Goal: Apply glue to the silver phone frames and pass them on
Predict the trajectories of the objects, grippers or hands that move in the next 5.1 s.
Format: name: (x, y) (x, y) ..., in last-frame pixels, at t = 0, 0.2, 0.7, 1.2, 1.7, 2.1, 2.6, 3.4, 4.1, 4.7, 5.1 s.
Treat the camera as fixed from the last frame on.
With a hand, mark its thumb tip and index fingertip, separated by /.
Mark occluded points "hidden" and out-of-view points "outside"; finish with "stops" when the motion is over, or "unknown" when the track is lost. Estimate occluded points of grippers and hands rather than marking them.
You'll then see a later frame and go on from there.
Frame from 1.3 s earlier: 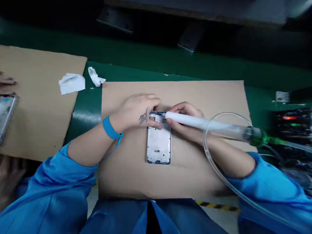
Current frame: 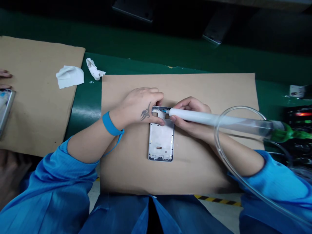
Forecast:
white glue syringe with air tube: (222, 122) (222, 122) (224, 121) (226, 122) (227, 121) (226, 121) (225, 120) (232, 123) (186, 122) (211, 93) (246, 54)
silver phone frame: (161, 134) (161, 134) (162, 134) (162, 134) (162, 134) (161, 133) (162, 134) (161, 136) (175, 29) stops
left hand: (168, 125)/(155, 107) (168, 126)/(155, 107) (168, 126)/(156, 107) (169, 126)/(156, 107) (169, 126)/(156, 108) (167, 128)/(156, 108) (167, 126)/(156, 108) (168, 126)/(157, 106) (139, 67)/(121, 46) (150, 77)/(134, 68) (152, 77)/(135, 70)
right hand: (165, 117)/(176, 111) (166, 117)/(176, 111) (167, 117)/(177, 111) (168, 117)/(179, 111) (168, 117)/(179, 111) (170, 115)/(179, 110) (168, 115)/(179, 109) (174, 112)/(184, 109) (171, 107)/(169, 90) (220, 71)/(220, 56) (250, 47)/(269, 31)

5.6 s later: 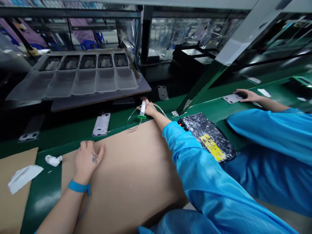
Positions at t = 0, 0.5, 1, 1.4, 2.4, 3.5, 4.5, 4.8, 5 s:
white glue syringe with air tube: (143, 109) (141, 113) (148, 112) (163, 131) hidden (132, 153) (119, 148) (123, 145) (126, 142)
silver phone frame: (101, 124) (101, 124) (101, 124) (108, 128) (137, 126) stops
silver phone frame: (124, 101) (130, 104) (140, 108) (141, 123) (125, 169) (106, 173) (96, 174) (93, 174) (103, 171)
left hand: (102, 145)/(93, 144) (103, 147)/(95, 145) (105, 149)/(100, 145) (114, 147)/(111, 134) (119, 173)/(113, 150) (110, 163)/(99, 150) unknown
right hand: (138, 109)/(140, 99) (137, 112)/(139, 102) (142, 114)/(147, 104) (149, 135)/(154, 122) unknown

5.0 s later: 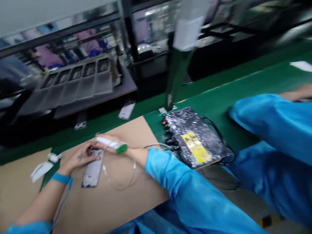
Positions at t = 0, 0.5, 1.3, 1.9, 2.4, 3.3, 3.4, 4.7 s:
white glue syringe with air tube: (109, 143) (120, 149) (111, 157) (112, 158) (112, 157) stops
silver phone frame: (93, 168) (104, 174) stops
left hand: (100, 156)/(97, 148) (103, 168)/(101, 158) (106, 171)/(101, 161) stops
right hand: (92, 148)/(92, 136) (103, 153)/(106, 145) (99, 163)/(105, 158) (98, 164)/(106, 157) (100, 166)/(106, 158) (98, 163)/(107, 157) (99, 162)/(108, 157) (100, 161)/(107, 157)

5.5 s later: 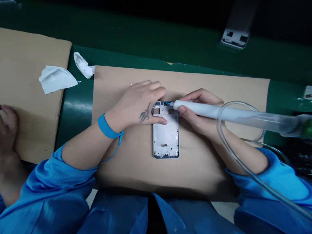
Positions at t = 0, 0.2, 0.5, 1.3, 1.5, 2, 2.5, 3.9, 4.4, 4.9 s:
white glue syringe with air tube: (234, 116) (233, 115) (240, 114) (243, 77) (248, 69) (246, 91) (243, 122) (202, 132) (245, 92) (238, 101)
silver phone frame: (166, 129) (166, 130) (165, 130) (164, 15) stops
silver phone frame: (239, 25) (239, 25) (239, 25) (239, 25) (239, 25) (228, 56) (218, 88) (154, 98) (154, 118) (157, 123)
left hand: (173, 125)/(158, 104) (172, 126)/(158, 104) (172, 125)/(158, 104) (152, 81)/(140, 60) (152, 84)/(143, 72) (156, 94)/(149, 80) (156, 103)/(149, 92) (158, 95)/(139, 64) (157, 119)/(149, 96) (161, 118)/(150, 99)
right hand: (174, 108)/(181, 104) (173, 108)/(180, 103) (175, 108)/(183, 105) (234, 60)/(259, 44) (238, 57)/(266, 43) unknown

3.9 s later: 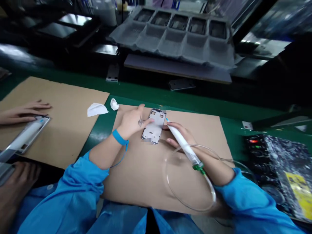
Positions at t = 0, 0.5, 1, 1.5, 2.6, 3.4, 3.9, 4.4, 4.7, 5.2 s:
white glue syringe with air tube: (184, 145) (201, 121) (199, 126) (189, 131) (187, 132) (188, 132) stops
silver phone frame: (154, 126) (154, 141) (156, 145) stops
left hand: (155, 122)/(145, 106) (156, 138)/(150, 123) (158, 137)/(151, 125) (159, 139)/(151, 127) (160, 138)/(150, 126) (160, 137)/(150, 126) (160, 139)/(151, 126) (161, 138)/(151, 126) stops
right hand: (165, 140)/(165, 125) (174, 116)/(174, 115) (173, 117)/(175, 116) (162, 129)/(165, 127) (160, 129)/(164, 126) (161, 130)/(165, 127) stops

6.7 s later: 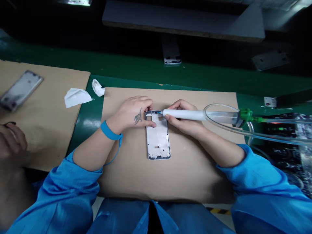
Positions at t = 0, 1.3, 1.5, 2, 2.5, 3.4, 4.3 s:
white glue syringe with air tube: (201, 116) (210, 114) (212, 110) (197, 113) (207, 77) (234, 129) (211, 116)
silver phone frame: (157, 135) (156, 128) (145, 80) (157, 60) stops
silver phone frame: (171, 50) (171, 50) (171, 50) (171, 50) (171, 50) (178, 128) (153, 132)
left hand: (161, 127)/(147, 113) (158, 112)/(147, 100) (141, 89)/(129, 80) (151, 100)/(147, 84) (153, 122)/(148, 92) (139, 99)/(141, 94) (161, 128)/(161, 98)
right hand: (162, 115)/(170, 113) (170, 108)/(176, 107) (186, 95)/(188, 96) (175, 98)/(174, 88) (191, 74)/(215, 60) (196, 127)/(210, 106) (184, 109)/(173, 101)

